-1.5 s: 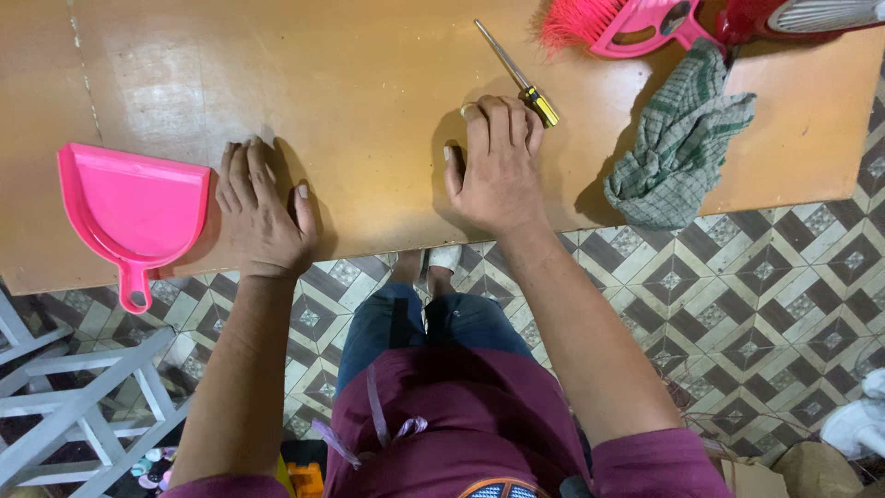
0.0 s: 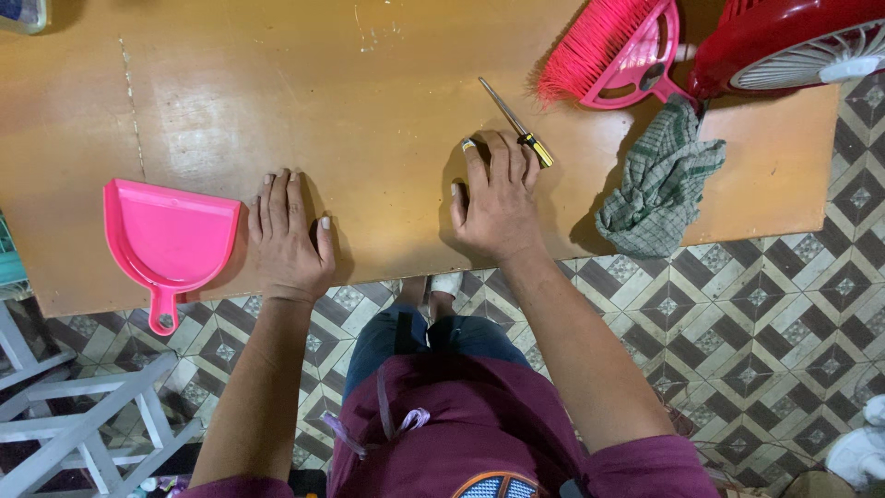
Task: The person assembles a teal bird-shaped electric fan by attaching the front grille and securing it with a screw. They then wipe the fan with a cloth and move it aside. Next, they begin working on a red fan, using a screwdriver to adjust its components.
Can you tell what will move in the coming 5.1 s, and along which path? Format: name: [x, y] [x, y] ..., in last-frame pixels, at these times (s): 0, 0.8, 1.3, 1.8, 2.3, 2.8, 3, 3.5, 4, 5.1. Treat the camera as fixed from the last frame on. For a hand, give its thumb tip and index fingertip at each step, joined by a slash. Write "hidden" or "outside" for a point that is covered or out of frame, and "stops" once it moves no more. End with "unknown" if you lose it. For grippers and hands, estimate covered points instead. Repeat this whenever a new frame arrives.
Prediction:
red bird-shaped electric fan: [791, 44] [791, 44] [791, 44] [791, 44] [808, 1] outside [740, 165] [428, 152] [378, 121] [351, 108]
left hand: [325, 220]/[291, 173] [326, 220]/[290, 172] [341, 218]/[309, 177] [668, 58]/outside outside outside/[841, 133] [700, 168]/[678, 164] [321, 207]/[314, 165] [257, 181]/[252, 151] [255, 187]/[280, 183]
right hand: [457, 191]/[471, 144] [474, 217]/[488, 181] [734, 261]/[738, 254] outside outside outside outside [506, 161]/[520, 115] [421, 122]/[436, 92] [397, 145]/[407, 113]

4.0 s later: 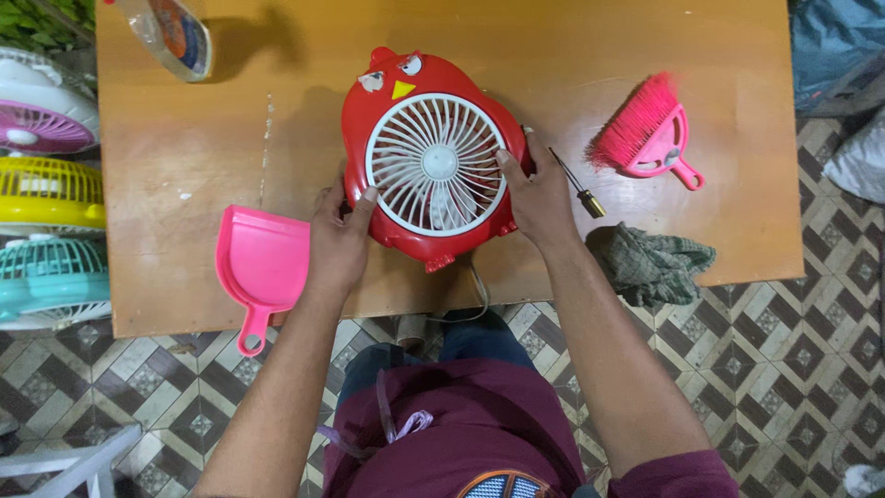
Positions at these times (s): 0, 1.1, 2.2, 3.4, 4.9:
red bird-shaped electric fan: [433, 159] [416, 147] [439, 160] [408, 154] [411, 139]
left hand: [370, 191]/[359, 170] [362, 198]/[371, 199] [387, 213]/[373, 185] [426, 240]/[425, 244] [355, 192]/[357, 176]
right hand: [501, 155]/[508, 135] [486, 170]/[485, 149] [486, 251]/[470, 236] [533, 187]/[535, 167] [588, 202]/[598, 189]

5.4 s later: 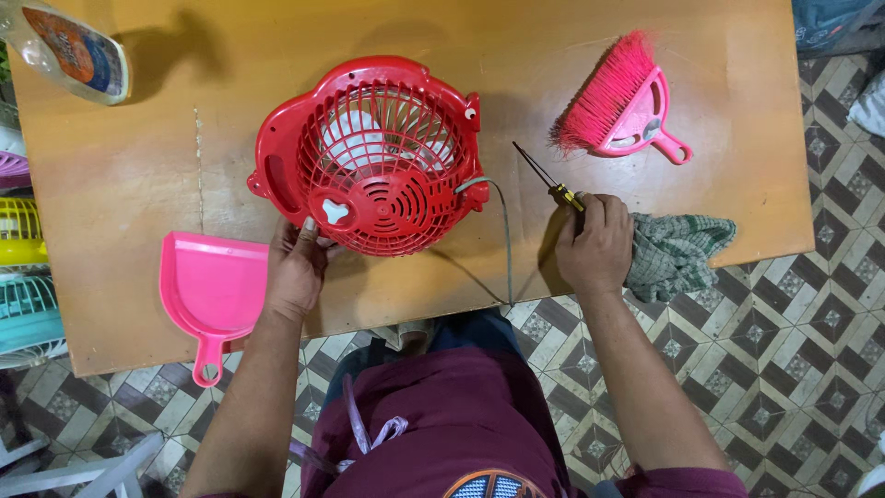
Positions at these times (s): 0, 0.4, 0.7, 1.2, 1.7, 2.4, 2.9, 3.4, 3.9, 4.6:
red bird-shaped electric fan: [371, 156] [371, 155] [373, 149] [379, 154] [382, 154] [394, 161] [396, 171] [398, 176] [397, 172] [370, 165]
left hand: [312, 220]/[316, 200] [311, 218]/[319, 198] [308, 219]/[318, 197] [311, 224]/[320, 199] [316, 225]/[326, 204] [326, 230]/[328, 204] [326, 234]/[330, 210] [327, 237]/[330, 211] [324, 235]/[328, 212] [307, 231]/[310, 215]

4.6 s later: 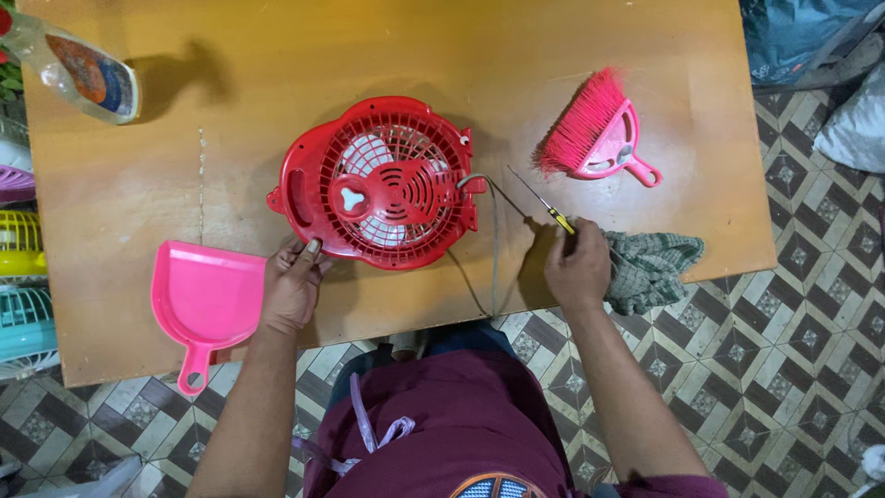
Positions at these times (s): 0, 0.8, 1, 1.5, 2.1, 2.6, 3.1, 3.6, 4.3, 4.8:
yellow and black screwdriver: [545, 205] [510, 219] [513, 215] [512, 213] [505, 215] [500, 215] [484, 219] [476, 216] [495, 218] [493, 220]
left hand: [315, 244]/[318, 229] [333, 237]/[337, 226] [334, 238]/[341, 229] [337, 238]/[345, 230] [340, 240]/[348, 235] [342, 240]/[351, 234] [342, 244]/[348, 242] stops
right hand: [560, 228]/[572, 221] [529, 215]/[538, 210] [531, 213]/[541, 208] [526, 210]/[537, 206] [516, 210]/[527, 207] [504, 212]/[516, 205] [487, 213]/[519, 226] [508, 230]/[507, 228] [511, 190]/[548, 209] [486, 216]/[524, 217]

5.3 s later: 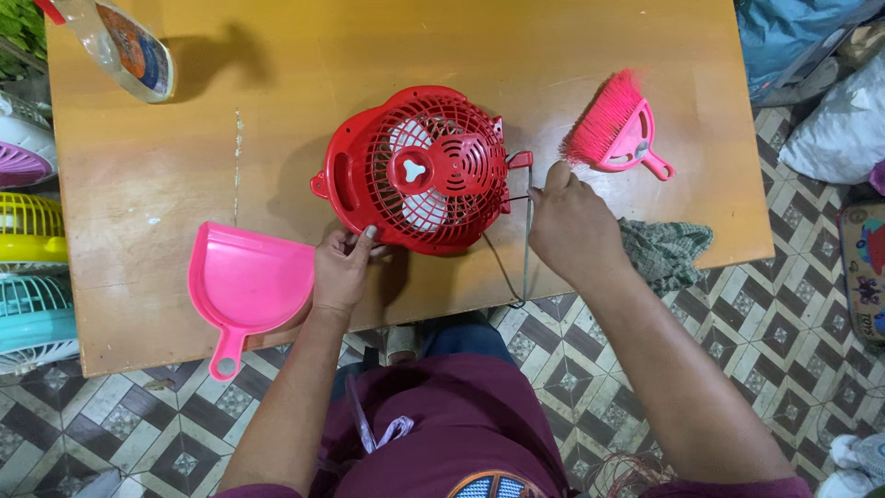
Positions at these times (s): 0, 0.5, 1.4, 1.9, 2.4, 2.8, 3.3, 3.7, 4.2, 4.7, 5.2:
red bird-shaped electric fan: [415, 169] [414, 170] [410, 171] [415, 169] [411, 167] [414, 168] [411, 169] [412, 167] [410, 168] [430, 158] [444, 147]
yellow and black screwdriver: [526, 198] [529, 196] [517, 203] [523, 198] [520, 198] [523, 198] [516, 197] [517, 195] [523, 189] [553, 224] [526, 233]
left hand: [371, 229]/[372, 229] [368, 229]/[371, 227] [368, 229]/[368, 226] [374, 228]/[303, 192] [373, 229]/[320, 188] [375, 230]/[320, 188] [372, 232]/[318, 191] [372, 231]/[318, 190] [373, 233]/[317, 191] [423, 241]/[351, 200] [378, 197]/[372, 197]
right hand: [525, 192]/[555, 190] [521, 194]/[549, 191] [535, 195]/[561, 198] [528, 192]/[539, 183] [530, 190]/[551, 186] [525, 196]/[535, 167] [525, 191]/[545, 163] [532, 200]/[530, 150] [510, 199]/[536, 170] [569, 226]/[570, 229] [537, 230]/[545, 233]

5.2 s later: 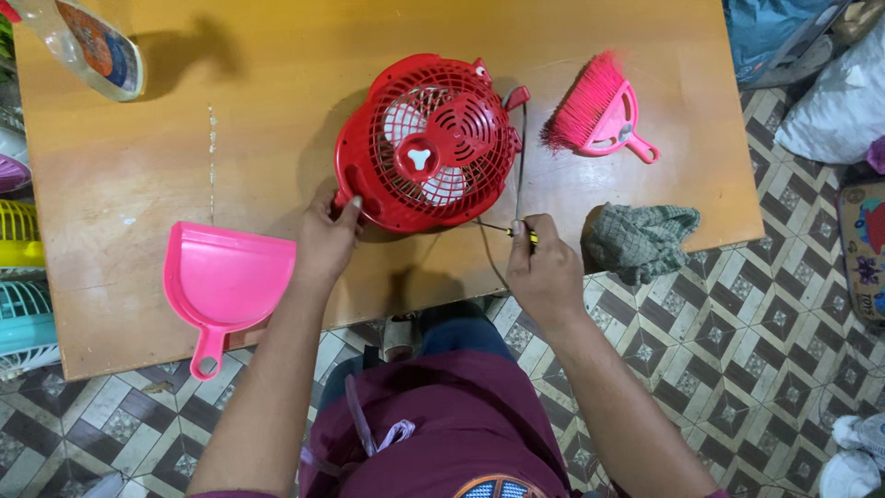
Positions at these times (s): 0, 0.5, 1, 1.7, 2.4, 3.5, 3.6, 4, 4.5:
red bird-shaped electric fan: [425, 144] [421, 151] [415, 154] [416, 154] [420, 158] stops
yellow and black screwdriver: [507, 230] [505, 221] [492, 214] [487, 214] [488, 218] [489, 218] [490, 219] [489, 215] [499, 211]
left hand: [358, 196]/[354, 195] [365, 224]/[362, 232] [362, 228]/[359, 238] [365, 231]/[359, 242] [367, 232]/[364, 239] stops
right hand: [518, 226]/[526, 228] [515, 217]/[524, 216] [498, 210]/[524, 225] [490, 215]/[519, 218] [501, 234]/[507, 214] [502, 219]/[521, 218] [499, 223]/[514, 217] [488, 215]/[500, 197] [492, 211]/[508, 190]

